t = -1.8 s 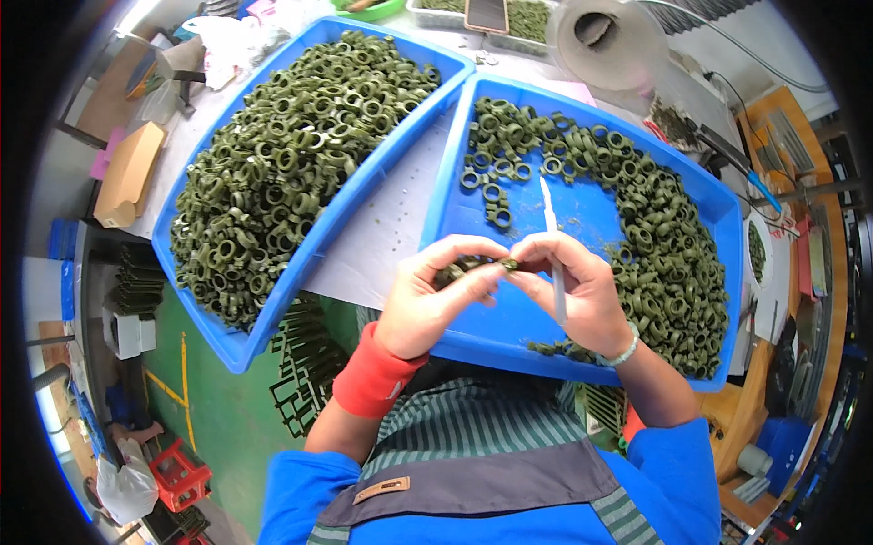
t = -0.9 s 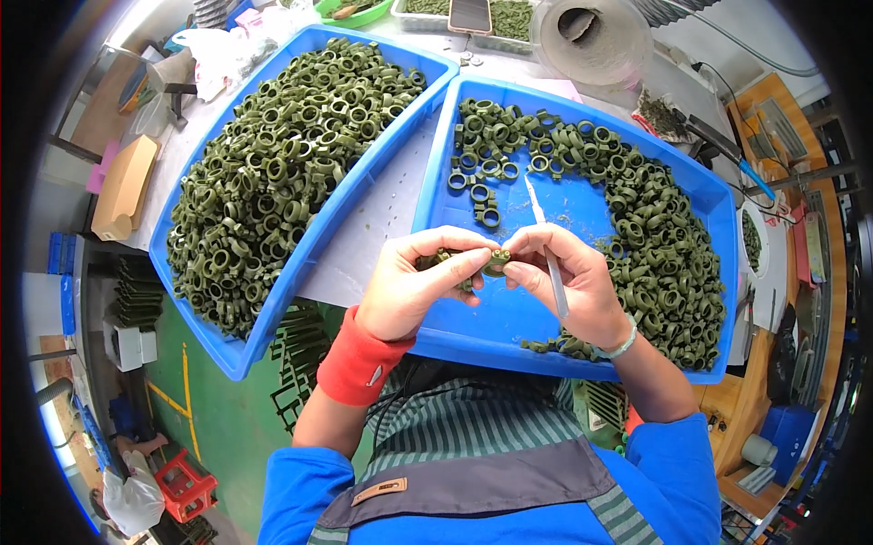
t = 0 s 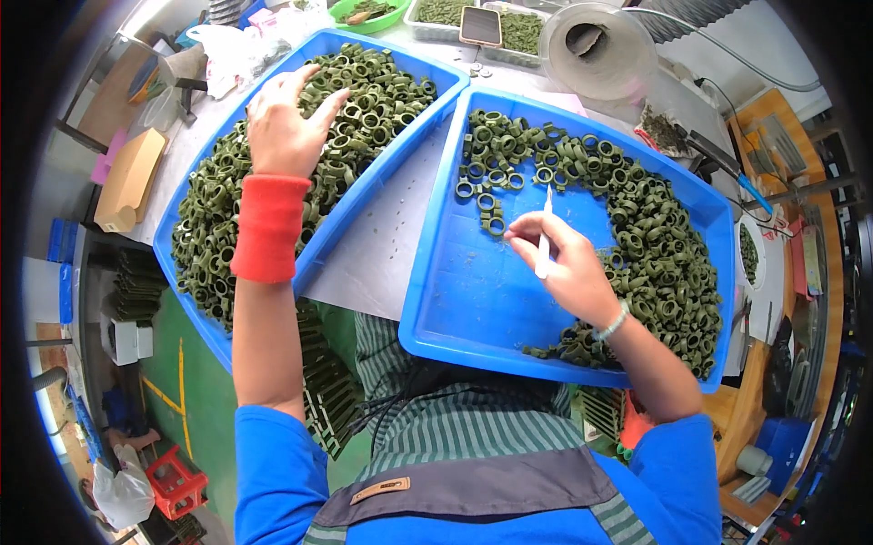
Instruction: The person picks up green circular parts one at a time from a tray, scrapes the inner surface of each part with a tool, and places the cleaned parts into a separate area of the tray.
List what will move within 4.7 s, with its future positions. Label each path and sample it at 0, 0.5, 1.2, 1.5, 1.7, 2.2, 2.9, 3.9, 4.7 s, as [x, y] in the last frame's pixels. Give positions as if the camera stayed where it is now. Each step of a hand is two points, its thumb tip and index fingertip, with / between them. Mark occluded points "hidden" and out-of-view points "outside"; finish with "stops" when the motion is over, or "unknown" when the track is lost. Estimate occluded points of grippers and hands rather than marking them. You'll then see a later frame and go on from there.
metal scalpel: [546, 232] [511, 192] [559, 242] [586, 230] [589, 232] [580, 257] [599, 279] [551, 247] [544, 256]
green plastic ring: [486, 202] [485, 214] [513, 257] [498, 265] [492, 270] [489, 262] [499, 251] [502, 252] [511, 257]
left hand: [342, 92]/[316, 70] [443, 220]/[444, 185] [501, 277]/[507, 243] [480, 265]/[489, 251] [475, 264]/[484, 255] [470, 260]/[474, 247] [477, 254]/[478, 242] [482, 271]/[478, 239] [483, 272]/[497, 257]
right hand: [515, 244]/[516, 230] [481, 226]/[496, 206] [517, 259]/[522, 238] [590, 218]/[557, 195] [577, 228]/[556, 222] [550, 259]/[544, 259] [552, 263]/[540, 246] [515, 270]/[521, 237] [519, 271]/[512, 253]

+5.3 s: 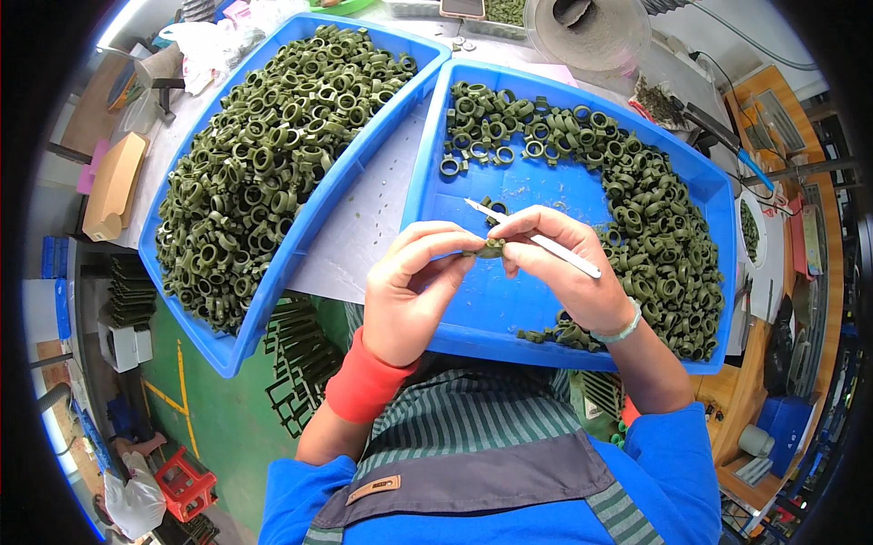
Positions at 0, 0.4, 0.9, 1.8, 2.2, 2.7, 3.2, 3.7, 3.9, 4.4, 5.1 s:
metal scalpel: [533, 238] [538, 233] [521, 189] [561, 216] [577, 222] [576, 230] [563, 307] [535, 238] [548, 224] [535, 227] [493, 171]
green plastic ring: [488, 248] [478, 247] [413, 273] [410, 262] [408, 262] [408, 264] [414, 261] hidden hidden hidden hidden
green plastic ring: [495, 210] [495, 210] [493, 209] [473, 236] [471, 236] [472, 243] [474, 225] [487, 240] [483, 233] [489, 240] [429, 231]
green plastic ring: [449, 166] [449, 166] [449, 166] [449, 166] [449, 166] [449, 166] [449, 166] [449, 166] [449, 166] [449, 166] [458, 186]
left hand: [467, 268]/[475, 244] [453, 262]/[461, 234] [423, 242]/[431, 205] [454, 242]/[459, 220] [450, 241]/[454, 223] [455, 250]/[462, 229] [456, 240]/[456, 217] [463, 252]/[466, 226] [464, 252]/[463, 226] [468, 261]/[472, 237] [412, 244]/[414, 217]
right hand: [511, 253]/[494, 239] [517, 234]/[498, 232] [496, 229]/[505, 208] [559, 200]/[525, 177] [575, 205]/[545, 216] [554, 226]/[540, 231] [500, 289]/[498, 263] [505, 244]/[502, 219] [512, 234]/[509, 206] [498, 251]/[502, 230] [481, 194]/[481, 180]

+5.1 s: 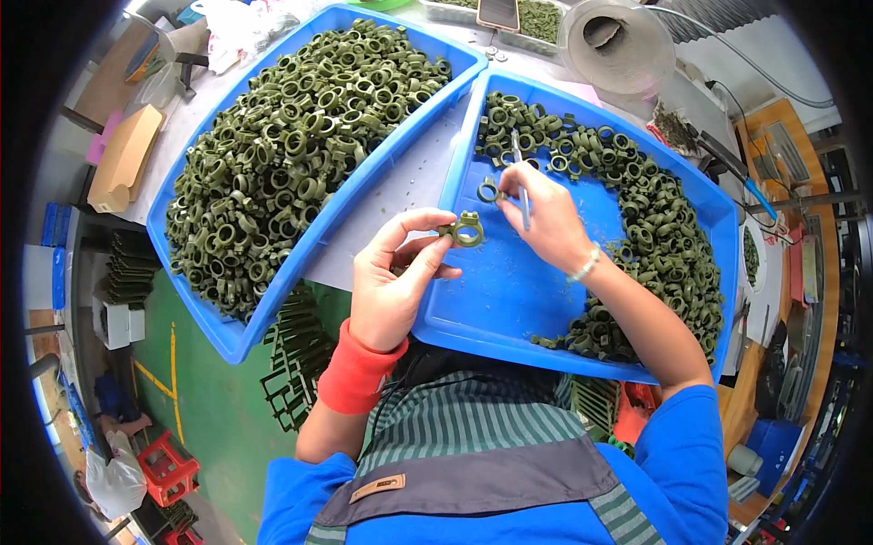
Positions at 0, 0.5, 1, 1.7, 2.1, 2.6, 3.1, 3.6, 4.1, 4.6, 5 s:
metal scalpel: [521, 181] [573, 220] [581, 226] [610, 217] [618, 237] [595, 224] [601, 238] [585, 292] [588, 247] [562, 234] [570, 231]
green plastic ring: [467, 232] [478, 233] [474, 250] hidden hidden hidden hidden hidden hidden hidden hidden
green plastic ring: [488, 192] [525, 231] [510, 238] [508, 244] [523, 262] [517, 255] [520, 269] [505, 246] [512, 248] [523, 250] [522, 243]
left hand: [446, 244]/[450, 217] [458, 240]/[467, 215] [496, 250]/[500, 242] [493, 258]/[499, 226] [507, 274]/[514, 247] [498, 262]/[502, 241] [501, 265]/[512, 250] [482, 251]/[487, 232] [490, 256]/[494, 238] [501, 260]/[500, 235] [495, 263]/[500, 234]
right hand: [506, 202]/[509, 189] [535, 253]/[549, 228] [540, 250]/[554, 214] [613, 208]/[580, 193] [590, 223]/[572, 208] [595, 222]/[572, 208] [602, 229]/[581, 236] [551, 291]/[555, 273] [567, 233]/[557, 216] [533, 264]/[534, 244] [540, 253]/[540, 224]

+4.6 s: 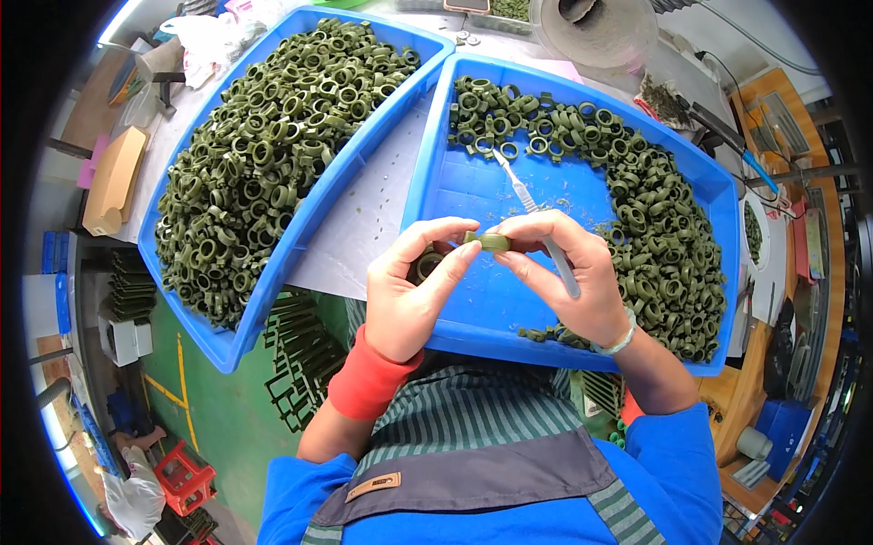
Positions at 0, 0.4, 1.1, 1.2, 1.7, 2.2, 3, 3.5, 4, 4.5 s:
metal scalpel: [536, 222] [546, 218] [534, 226] [535, 226] [525, 208] [521, 151] [539, 215] [577, 216] [581, 235] [541, 227]
green plastic ring: [491, 243] [490, 235] [489, 241] [489, 241] [474, 236] [424, 267] hidden hidden hidden hidden
green plastic ring: [509, 150] [509, 150] [509, 150] [509, 150] [509, 150] [494, 171] [493, 237] [487, 271] [486, 267] [492, 239]
left hand: [472, 254]/[471, 227] [466, 257]/[470, 227] [469, 264]/[475, 235] [468, 262]/[474, 233] [450, 248]/[457, 228] [419, 222]/[442, 209] [471, 238]/[473, 232] [472, 249]/[478, 253] [473, 252]/[476, 251] [463, 242]/[469, 229]
right hand: [506, 256]/[506, 235] [514, 244]/[512, 212] [504, 255]/[504, 233] [504, 255]/[504, 233] [506, 235]/[504, 214] [496, 191]/[508, 167] [516, 230]/[510, 216] [586, 201]/[557, 213] [574, 231]/[557, 239] [508, 250]/[501, 236]

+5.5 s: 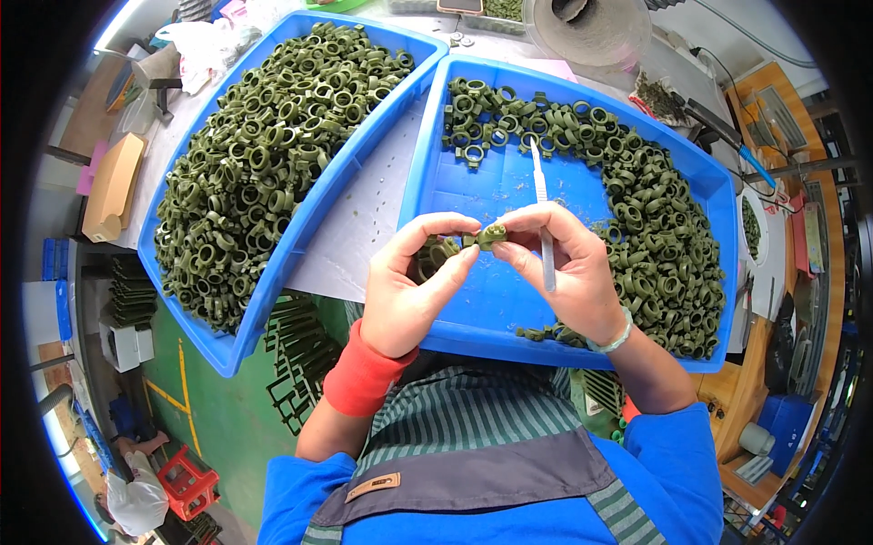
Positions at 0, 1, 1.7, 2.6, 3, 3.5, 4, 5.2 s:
metal scalpel: [543, 215] [540, 194] [578, 227] [562, 292] [531, 229] [568, 224] [533, 229] [528, 229]
green plastic ring: [490, 236] [424, 245] [429, 254] [434, 254] [432, 255] [425, 249] [440, 254] [441, 270]
green plastic ring: [473, 154] [483, 221] [488, 257] [484, 234] [490, 246] [483, 236] [492, 241] [488, 249]
left hand: [469, 257]/[469, 228] [460, 239]/[466, 225] [464, 253]/[467, 246] [470, 243]/[463, 236] [466, 249]/[467, 240] [457, 249]/[462, 226] [474, 256]/[475, 230] [472, 264]/[471, 244]
right hand: [502, 253]/[504, 228] [491, 237]/[501, 212] [570, 223]/[553, 227] [512, 270]/[514, 244] [515, 232]/[508, 217] [538, 212]/[523, 183] [499, 254]/[504, 234] [509, 254]/[495, 237]

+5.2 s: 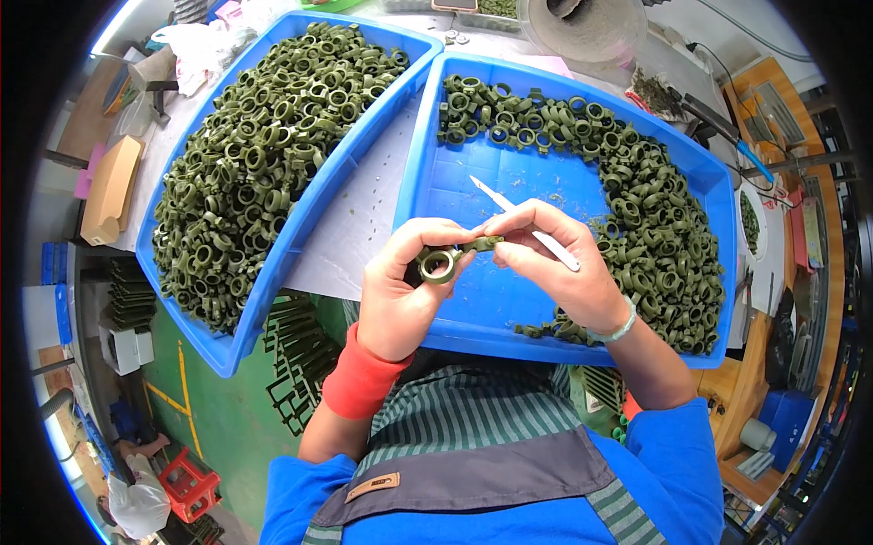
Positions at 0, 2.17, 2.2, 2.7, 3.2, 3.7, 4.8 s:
metal scalpel: [525, 223] [528, 233] [528, 233] [528, 237] [524, 226] [526, 219] [530, 148]
green plastic ring: [484, 244] [483, 256] [485, 259] [483, 266] [487, 262] [490, 259] hidden
left hand: [469, 260]/[468, 240] [462, 263]/[472, 242] [461, 264]/[473, 243] [459, 266]/[473, 250] [464, 272]/[479, 247] [467, 271]/[480, 244] [283, 122]/[272, 94]
right hand: [506, 249]/[491, 232] [506, 264]/[497, 244] [508, 263]/[498, 245] [510, 264]/[496, 254] [505, 269]/[500, 245] [511, 266]/[506, 238] [503, 172]/[503, 162]

